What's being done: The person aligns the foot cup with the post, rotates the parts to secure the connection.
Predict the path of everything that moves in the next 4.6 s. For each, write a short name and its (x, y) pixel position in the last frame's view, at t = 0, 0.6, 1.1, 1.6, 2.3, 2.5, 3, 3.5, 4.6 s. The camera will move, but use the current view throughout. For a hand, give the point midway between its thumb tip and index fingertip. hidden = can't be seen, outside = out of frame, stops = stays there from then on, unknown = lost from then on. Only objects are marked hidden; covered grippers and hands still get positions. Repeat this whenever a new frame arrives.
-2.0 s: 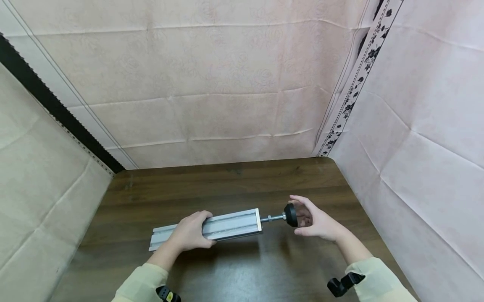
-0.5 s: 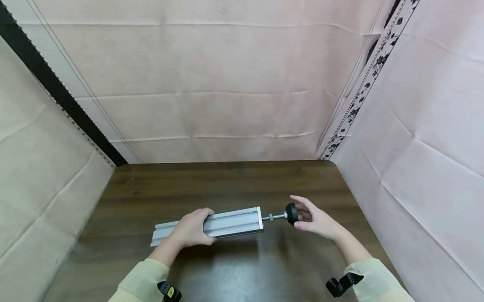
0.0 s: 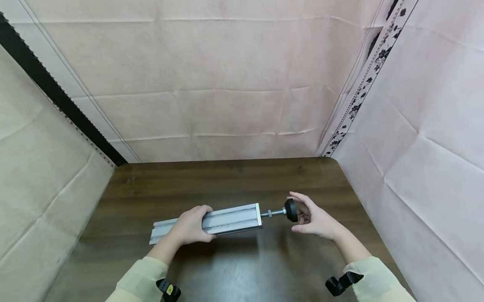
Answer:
silver aluminum profile post: (206, 223) (208, 223) (207, 224) (209, 233) (212, 244) (212, 246) (212, 247) (212, 247) (213, 240)
black foot cup with threaded stem: (288, 211) (288, 212) (287, 213) (285, 225) (286, 237) (286, 239) (286, 243) (285, 243) (283, 237)
left hand: (213, 224) (212, 224) (213, 225) (215, 234) (217, 244) (218, 246) (219, 247) (220, 246) (222, 241)
right hand: (290, 211) (287, 211) (286, 211) (290, 209) (295, 213) (297, 214) (297, 219) (300, 220) (297, 215)

